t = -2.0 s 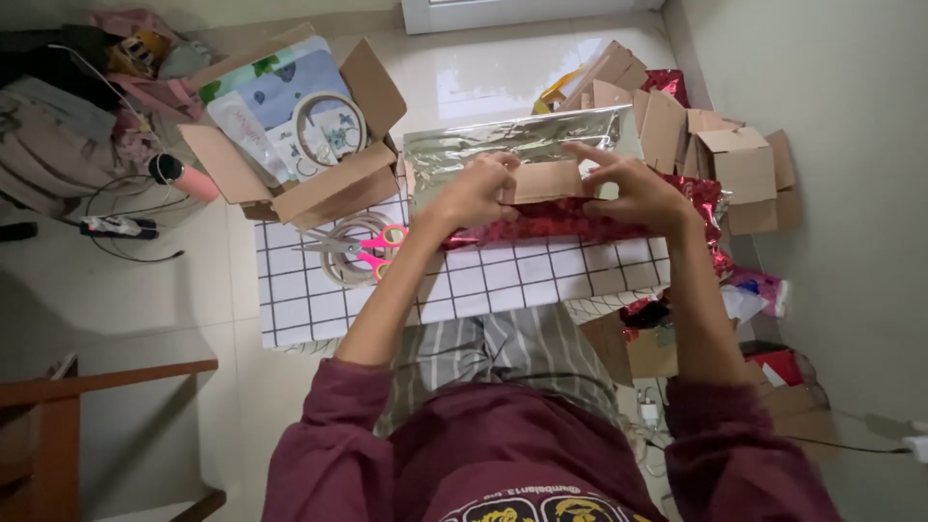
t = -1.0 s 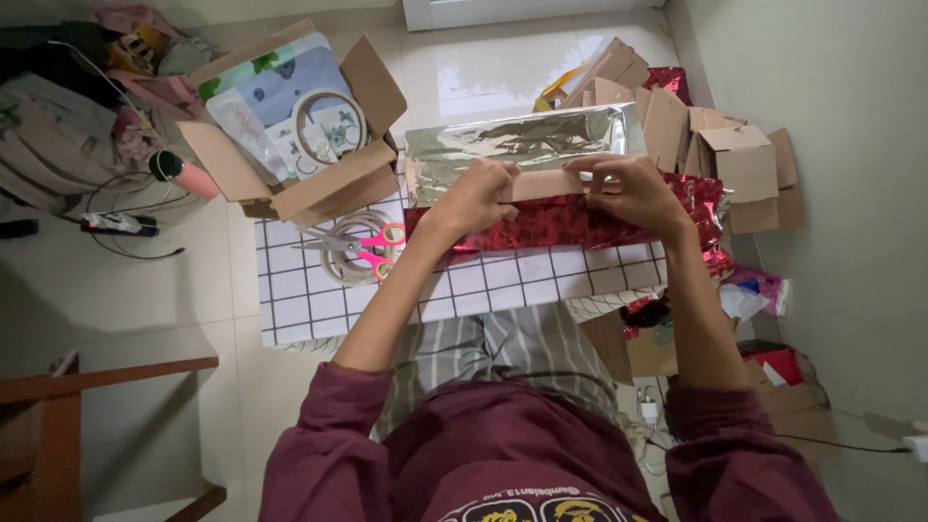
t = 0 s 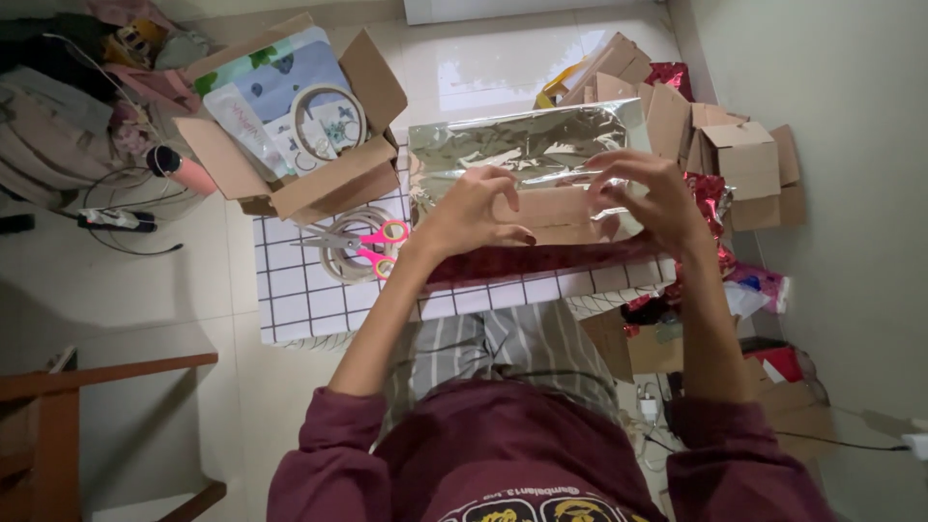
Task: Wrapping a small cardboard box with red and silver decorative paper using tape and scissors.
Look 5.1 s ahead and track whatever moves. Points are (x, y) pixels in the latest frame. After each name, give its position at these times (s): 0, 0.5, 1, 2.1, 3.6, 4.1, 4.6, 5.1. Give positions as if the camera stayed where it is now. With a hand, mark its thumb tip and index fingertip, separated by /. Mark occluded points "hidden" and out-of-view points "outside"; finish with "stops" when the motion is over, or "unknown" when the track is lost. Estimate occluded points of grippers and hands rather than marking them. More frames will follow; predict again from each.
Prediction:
small brown cardboard box: (552, 216) (549, 225) (550, 213) (531, 184) stops
left hand: (530, 242)/(515, 212) (538, 296)/(529, 257) (521, 252)/(515, 238) (500, 204)/(489, 205) (498, 201)/(490, 195) (507, 203)/(495, 193) (525, 223)/(530, 194) (513, 224)/(502, 180)
right hand: (594, 188)/(592, 190) (575, 249)/(572, 245) (570, 252)/(572, 237) (565, 190)/(574, 188) (566, 183)/(574, 180) (541, 216)/(534, 201) (538, 216)/(532, 195) (545, 211)/(547, 181)

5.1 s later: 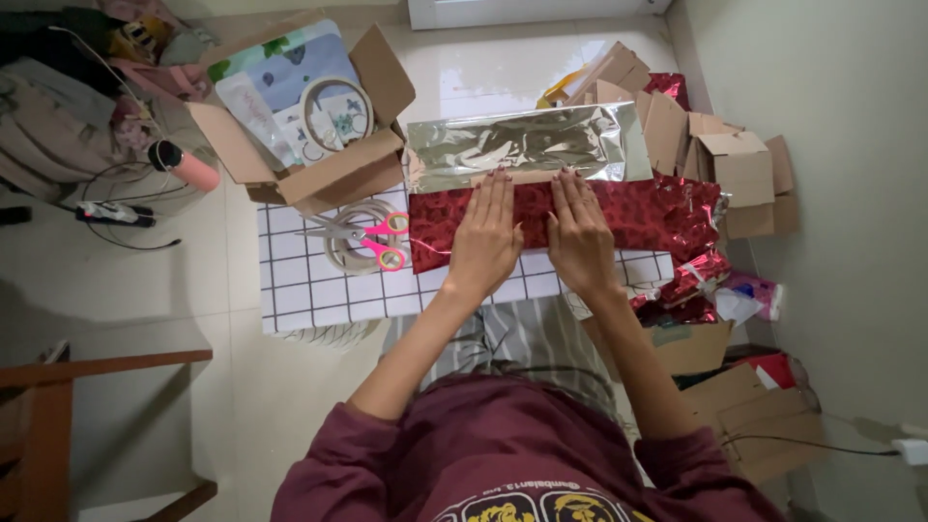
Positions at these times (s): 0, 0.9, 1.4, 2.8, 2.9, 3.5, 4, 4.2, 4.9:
left hand: (518, 221)/(509, 178) (504, 214)/(504, 171) (529, 232)/(516, 188) (536, 234)/(523, 187) stops
right hand: (550, 210)/(553, 179) (553, 215)/(563, 177) (550, 213)/(558, 174) (306, 187)/(309, 194) (308, 182)/(308, 188) (327, 176)/(323, 176) (530, 156)/(528, 157) (552, 172)/(553, 175) (539, 171)/(540, 181)

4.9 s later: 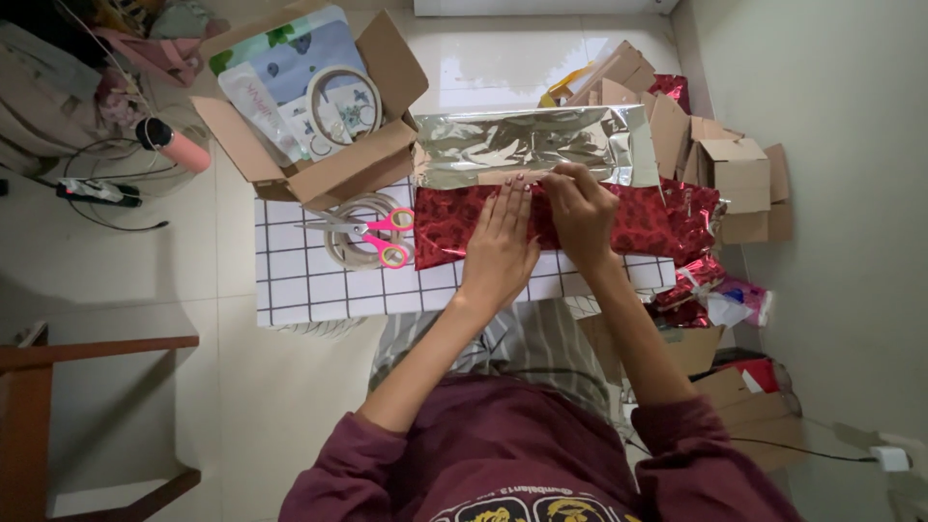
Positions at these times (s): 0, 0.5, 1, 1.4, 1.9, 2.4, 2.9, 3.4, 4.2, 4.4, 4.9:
right hand: (546, 172)/(545, 183) (544, 186)/(542, 196) (544, 190)/(541, 190) (554, 189)/(552, 168) (541, 172)/(536, 172) (560, 158)/(555, 157) (540, 179)/(533, 166) (541, 179)/(535, 166) (538, 182)/(536, 163) (532, 180)/(540, 134) (529, 177)/(528, 169)

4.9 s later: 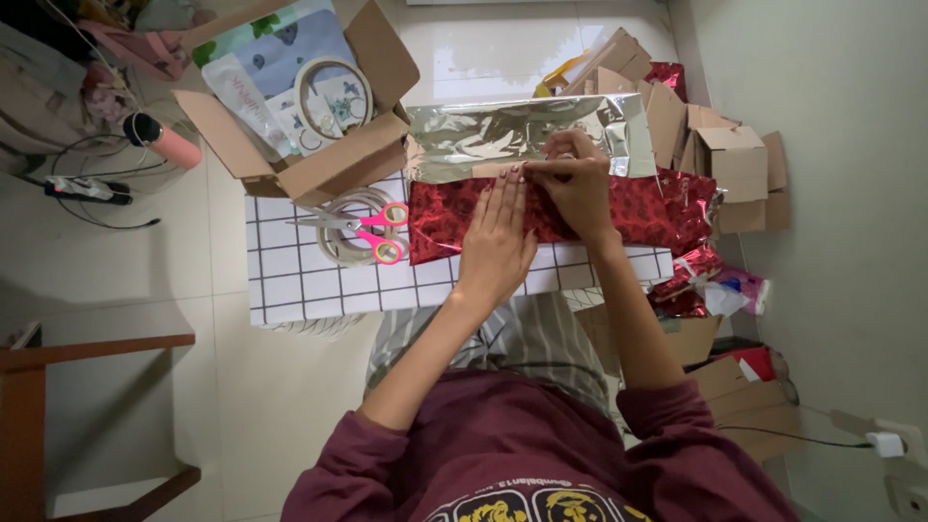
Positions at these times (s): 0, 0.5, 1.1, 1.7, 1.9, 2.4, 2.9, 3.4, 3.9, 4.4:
pink-handled scissors: (361, 228) (361, 228) (361, 228) (361, 228) (361, 228) (361, 234) (356, 227) (373, 219) (537, 177) (533, 179)
roll of clear tape: (352, 231) (352, 231) (352, 231) (352, 231) (352, 231) (347, 242) (335, 234) (343, 229) (507, 130) (523, 150)
left hand: (533, 229)/(522, 180) (533, 230)/(523, 180) (533, 231)/(522, 181) (505, 221)/(487, 176) (411, 218)/(416, 200) (374, 274)/(365, 267) (357, 269)/(357, 262) (363, 268)/(364, 251) (507, 173)/(503, 145) (507, 201)/(512, 171)
right hand: (525, 170)/(524, 163) (534, 180)/(525, 162) (532, 179)/(528, 163) (528, 170)/(521, 158) (513, 168)/(504, 143) (384, 271)/(367, 208) (380, 263)/(363, 212) (403, 258)/(378, 206) (546, 219)/(545, 212) (558, 172)/(574, 135)

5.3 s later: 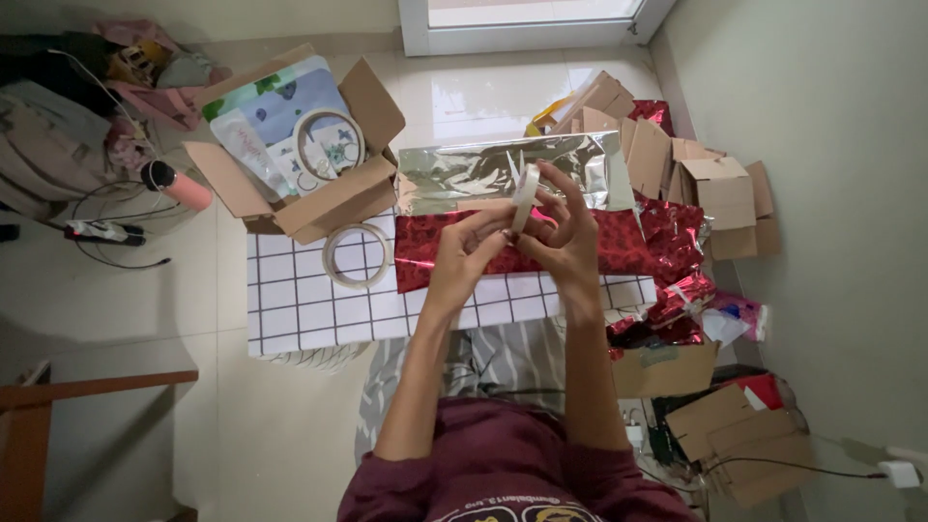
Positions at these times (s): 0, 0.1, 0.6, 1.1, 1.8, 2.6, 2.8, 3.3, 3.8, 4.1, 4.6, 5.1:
roll of clear tape: (525, 199) (520, 200) (516, 200) (522, 197) (513, 199) (506, 187) (507, 192) stops
left hand: (509, 239)/(518, 206) (510, 233)/(517, 203) (515, 224)/(516, 204) (517, 223)/(517, 199) (512, 225)/(512, 203) (499, 218)/(499, 187) (502, 221)/(504, 192) (501, 225)/(504, 192) (497, 221)/(498, 196) stops
right hand: (501, 241)/(535, 170) (500, 241)/(532, 169) (497, 240)/(529, 170) (529, 202)/(538, 160) (529, 199)/(532, 170) (510, 179)/(516, 143) (515, 183)/(517, 147) (519, 179)/(517, 152) (516, 179)/(516, 156) (515, 179)/(517, 157) (510, 185)/(514, 159) (511, 187)/(515, 160)

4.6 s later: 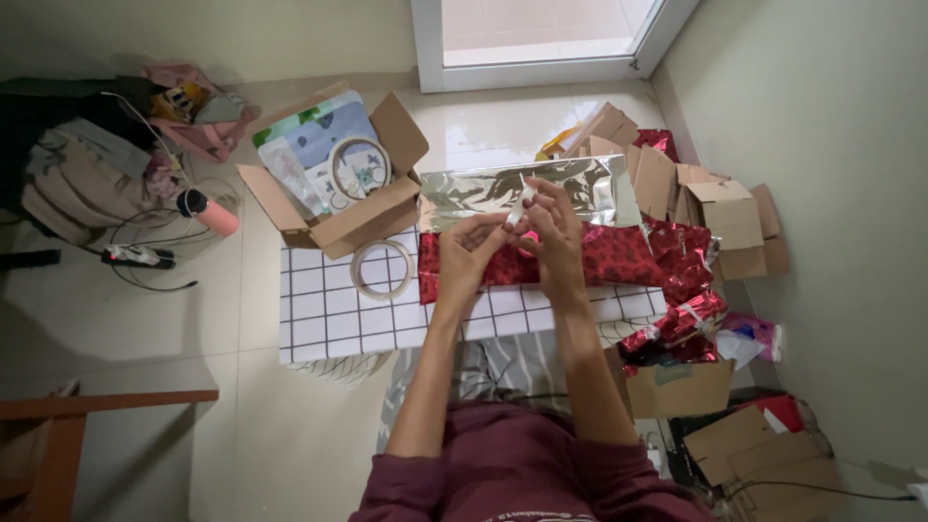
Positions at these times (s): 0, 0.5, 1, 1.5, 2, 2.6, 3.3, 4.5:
roll of clear tape: (519, 207) (518, 209) (515, 213) (516, 213) (487, 204) (489, 200) (483, 206) (491, 203)
right hand: (525, 201)/(528, 178) (527, 203)/(529, 178) (523, 207)/(528, 181) (535, 195)/(530, 171) (508, 219)/(507, 208) (520, 202)/(515, 211) (512, 215)/(508, 213) (521, 206)/(517, 214)

